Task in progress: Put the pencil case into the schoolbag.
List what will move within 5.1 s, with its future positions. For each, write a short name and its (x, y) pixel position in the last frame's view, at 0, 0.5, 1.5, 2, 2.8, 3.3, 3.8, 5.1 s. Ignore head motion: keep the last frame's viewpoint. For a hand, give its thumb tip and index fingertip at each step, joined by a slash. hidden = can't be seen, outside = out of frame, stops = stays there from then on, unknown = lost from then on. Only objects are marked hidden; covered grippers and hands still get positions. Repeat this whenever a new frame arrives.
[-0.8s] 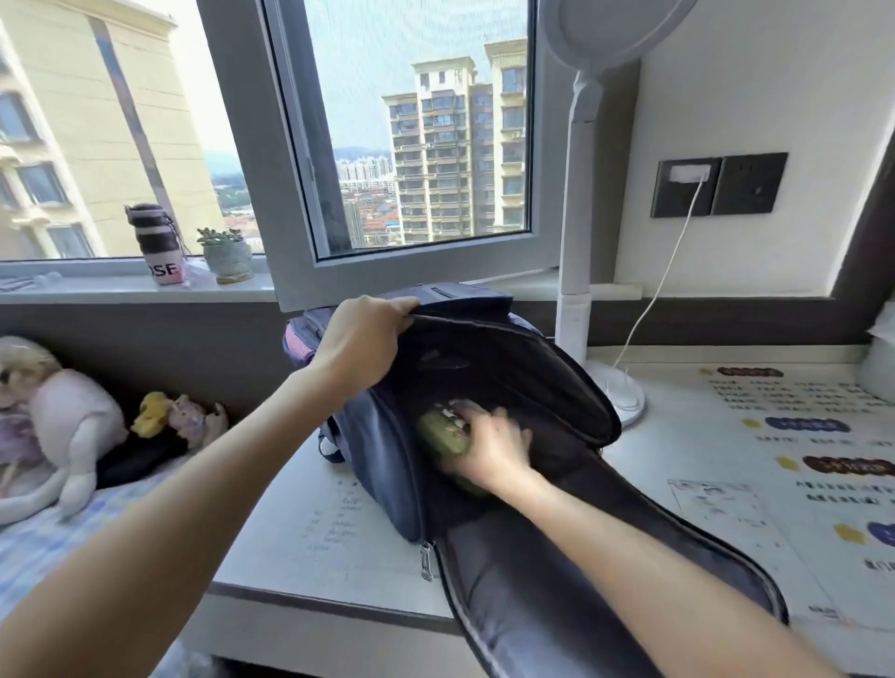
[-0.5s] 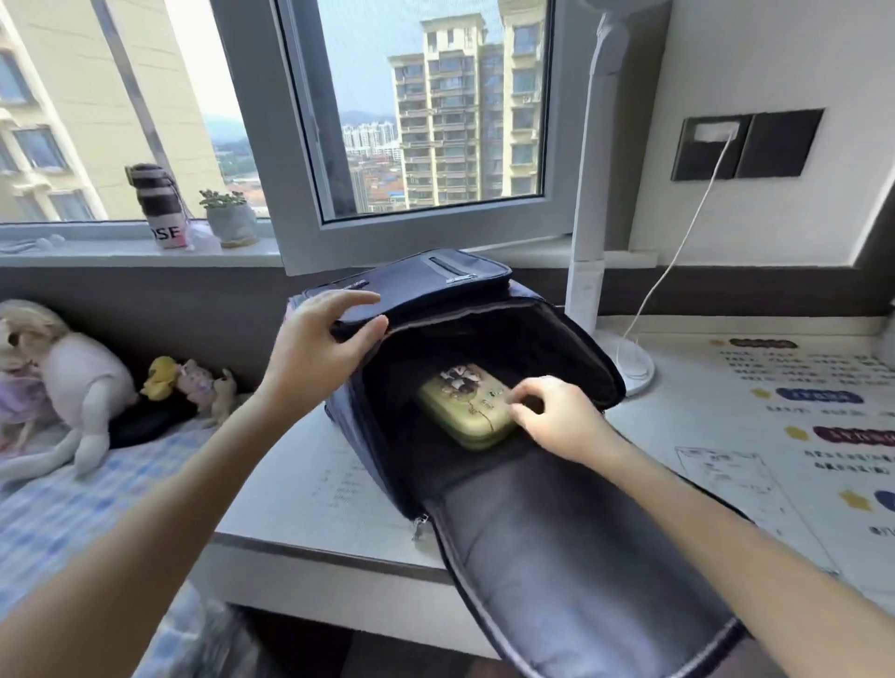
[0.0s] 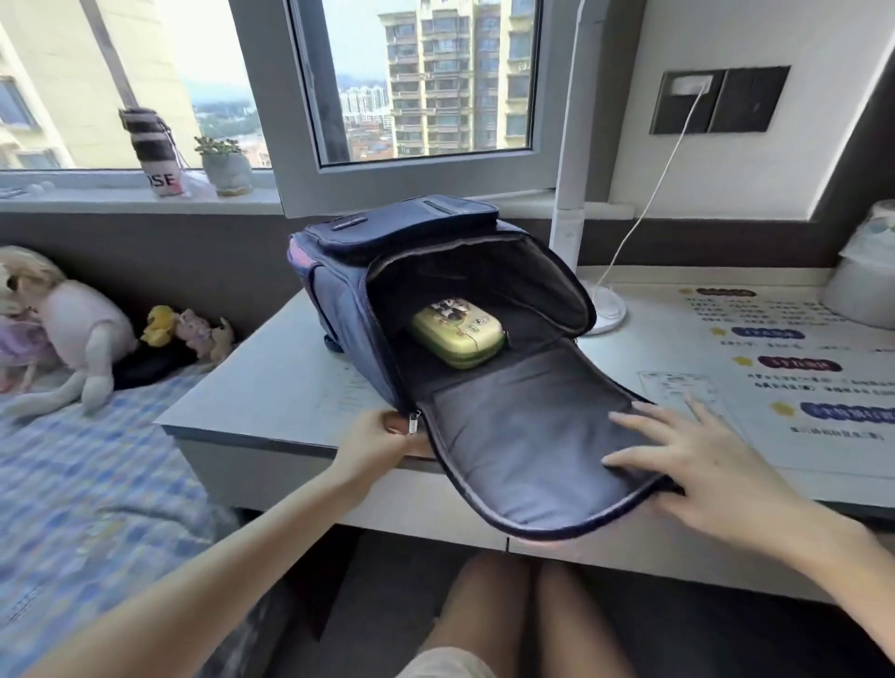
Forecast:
navy and pink schoolbag: (441, 324) (433, 296) (428, 278) (424, 265) (429, 300) (439, 312) (440, 321) (360, 309)
left hand: (431, 440)/(424, 441) (408, 397)/(402, 404) (402, 366)/(356, 282) (393, 354)/(367, 279) (359, 333)/(329, 287) (439, 256)/(420, 218) (496, 267)/(494, 253) (339, 230)/(330, 240)
right hand: (655, 510)/(602, 465) (509, 279)/(472, 215) (390, 347)/(399, 364) (367, 246)/(378, 253) (362, 209)/(369, 232) (533, 237)/(538, 263) (593, 325)/(600, 327) (415, 394)/(398, 315)

